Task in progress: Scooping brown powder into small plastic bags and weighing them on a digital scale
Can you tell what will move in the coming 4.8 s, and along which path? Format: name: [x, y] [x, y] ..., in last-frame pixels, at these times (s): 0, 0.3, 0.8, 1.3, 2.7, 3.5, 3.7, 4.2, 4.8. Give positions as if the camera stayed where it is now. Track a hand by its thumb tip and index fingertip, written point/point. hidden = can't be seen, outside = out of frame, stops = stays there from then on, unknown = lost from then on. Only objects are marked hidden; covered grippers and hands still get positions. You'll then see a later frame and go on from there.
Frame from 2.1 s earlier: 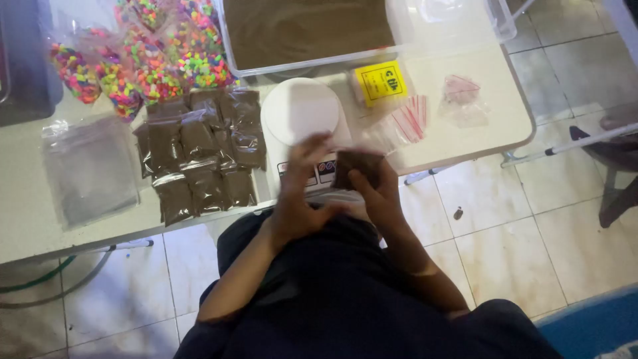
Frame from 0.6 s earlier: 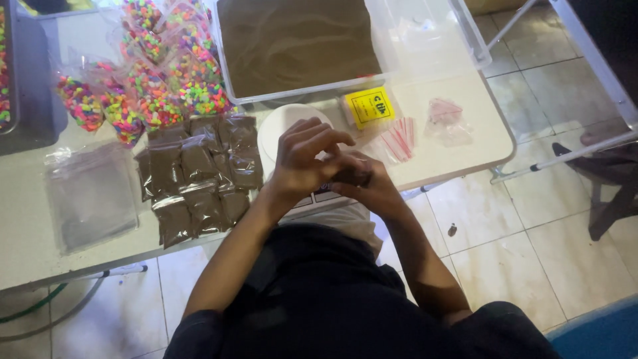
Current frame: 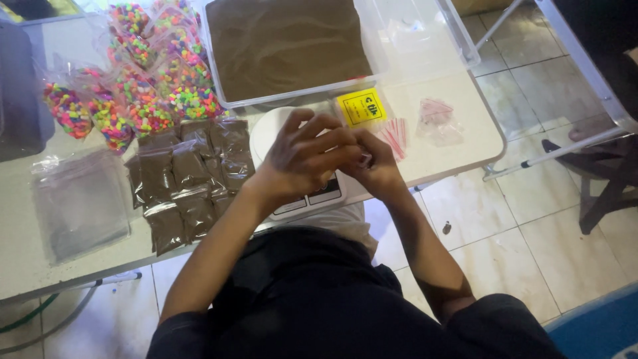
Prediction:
small zip bag of brown powder: [361, 158] [360, 147] [356, 143] [355, 154] [356, 189] [378, 49] [375, 32] [364, 26] [361, 20]
left hand: [344, 152]/[354, 155] [348, 144]/[347, 147] [342, 149]/[337, 148] [312, 178]/[318, 167] [343, 192]/[341, 196] [271, 206]/[268, 202] stops
right hand: [337, 161]/[340, 140] [339, 149]/[346, 122] [333, 164]/[334, 124] [336, 171]/[342, 143] [339, 205]/[341, 174] [362, 57]/[361, 41] [359, 44]/[363, 22] [351, 37]/[355, 28] [348, 33]/[350, 24]

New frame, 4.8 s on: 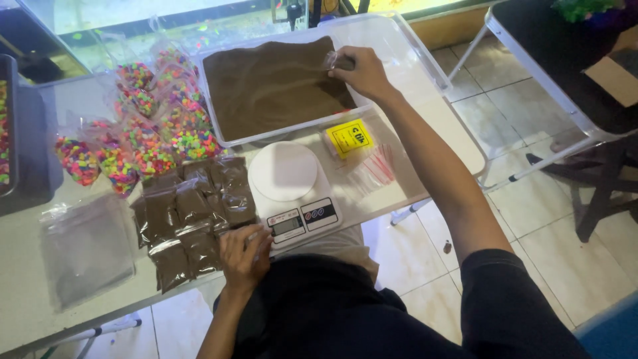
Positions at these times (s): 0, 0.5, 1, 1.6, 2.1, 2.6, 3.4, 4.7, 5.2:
small zip bag of brown powder: [341, 62] [344, 55] [329, 62] [288, 141] [281, 147] [267, 148] [242, 168] [227, 177] [275, 170]
left hand: [268, 235]/[267, 232] [270, 234]/[267, 232] [276, 218]/[268, 204] [268, 125]/[266, 130] [295, 162]/[271, 134] [266, 150]/[255, 139] [231, 159]/[220, 151] [204, 160]/[204, 164] [252, 146]/[251, 145]
right hand: [330, 73]/[331, 66] [331, 61]/[329, 54] [314, 63]/[318, 40] [274, 169]/[279, 141] [289, 166]/[290, 140] [268, 177]/[267, 143] [233, 154]/[236, 154] [233, 164]/[238, 159] [276, 190]/[273, 169]

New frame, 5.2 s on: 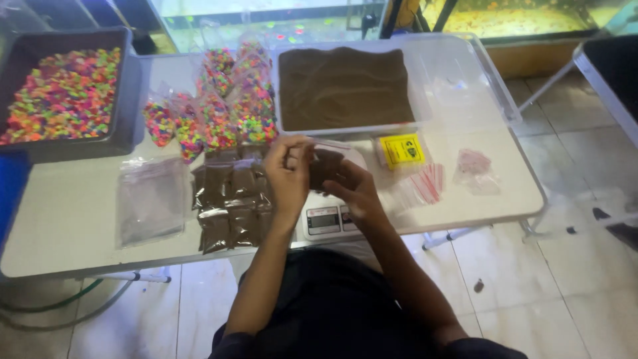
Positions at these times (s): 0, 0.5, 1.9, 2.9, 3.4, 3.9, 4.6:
small zip bag of brown powder: [325, 167] [358, 183] [332, 167] [333, 166] [333, 166] [332, 168] [352, 194]
left hand: [312, 139]/[312, 138] [351, 188]/[332, 162] [343, 197]/[339, 170] [270, 270]/[277, 269] [291, 279]/[292, 274] [342, 180]/[337, 172] [351, 188]/[349, 191]
right hand: [323, 186]/[324, 166] [354, 204]/[364, 183] [391, 225]/[395, 218] [382, 270]/[372, 259] [382, 268]/[373, 258] [376, 268]/[374, 263] [353, 195]/[354, 183]

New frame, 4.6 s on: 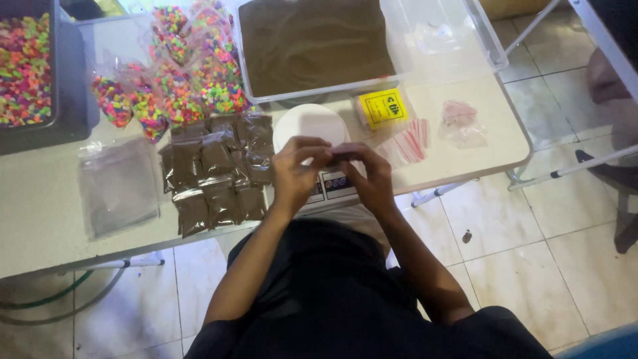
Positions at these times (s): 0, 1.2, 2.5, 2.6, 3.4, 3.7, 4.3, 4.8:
small zip bag of brown powder: [334, 160] [320, 138] [313, 133] [312, 134] [312, 123] [308, 127] [306, 118] [305, 118]
red plastic scoop: [383, 78] hidden hidden hidden [380, 75] [372, 50] [343, 69] [345, 64]
left hand: [332, 153]/[330, 157] [327, 131]/[323, 132] [326, 131]/[315, 122] [330, 137]/[318, 118] [327, 132]/[311, 97] [323, 132]/[313, 94] [335, 127]/[310, 90] [334, 126]/[303, 87]
right hand: [335, 161]/[335, 147] [329, 131]/[326, 118] [326, 130]/[327, 125] [326, 132]/[323, 124] [378, 72]/[382, 71] [379, 62]/[381, 54] [353, 72]/[355, 67] [358, 68]/[360, 64]

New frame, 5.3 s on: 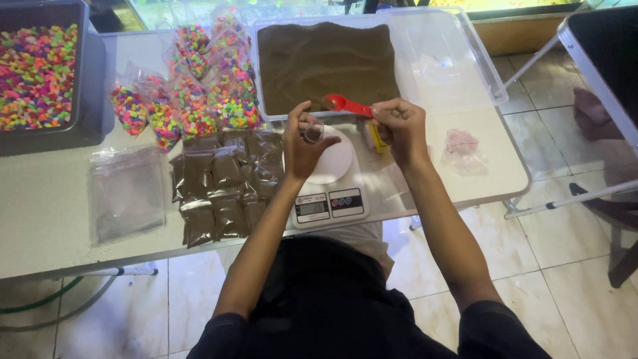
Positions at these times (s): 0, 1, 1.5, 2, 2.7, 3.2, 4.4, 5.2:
small zip bag of brown powder: [312, 133] [313, 133] [313, 133] [313, 133] [314, 133] [313, 133] [312, 142] [323, 142]
red plastic scoop: [349, 106] [328, 130] [328, 130] [326, 131] [326, 131] [325, 131] [386, 102] [390, 104]
left hand: [342, 138]/[310, 103] [345, 137]/[307, 101] [341, 137]/[307, 101] [338, 135]/[307, 101] [338, 136]/[307, 102] [337, 136]/[307, 102] [322, 131]/[316, 111] [331, 139]/[331, 133]
right hand: [373, 110]/[374, 107] [344, 139]/[347, 134] [342, 141]/[345, 140] [341, 141]/[341, 144] [341, 142]/[341, 146] [340, 143]/[341, 145] [395, 105]/[399, 107] [355, 121]/[369, 115]

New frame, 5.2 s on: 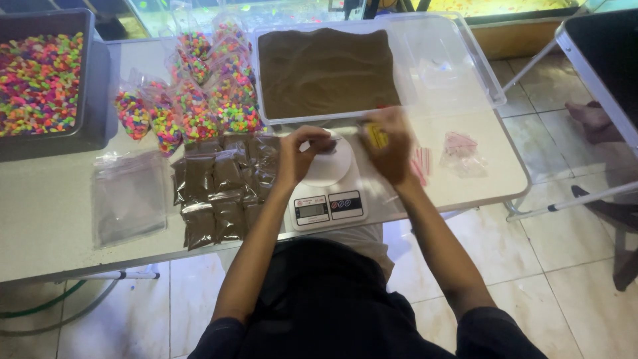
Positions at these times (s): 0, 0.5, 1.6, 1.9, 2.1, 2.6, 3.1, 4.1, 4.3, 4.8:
small zip bag of brown powder: [323, 145] [322, 151] [323, 156] [323, 156] [323, 154] [321, 162] [319, 155] stops
left hand: [331, 142]/[331, 135] [330, 162]/[322, 130] [321, 149]/[318, 148] [317, 147]/[316, 148] [315, 145]/[314, 147] [313, 138]/[299, 119] [329, 186]/[327, 161] [263, 256]/[258, 271] [264, 255]/[258, 271] [334, 199]/[321, 176]
right hand: [354, 124]/[367, 118] [337, 145]/[337, 142] [317, 150]/[322, 133] [324, 150]/[336, 133] [332, 147]/[341, 140] [329, 139]/[343, 126] [368, 162]/[374, 159] [369, 247]/[359, 245] stops

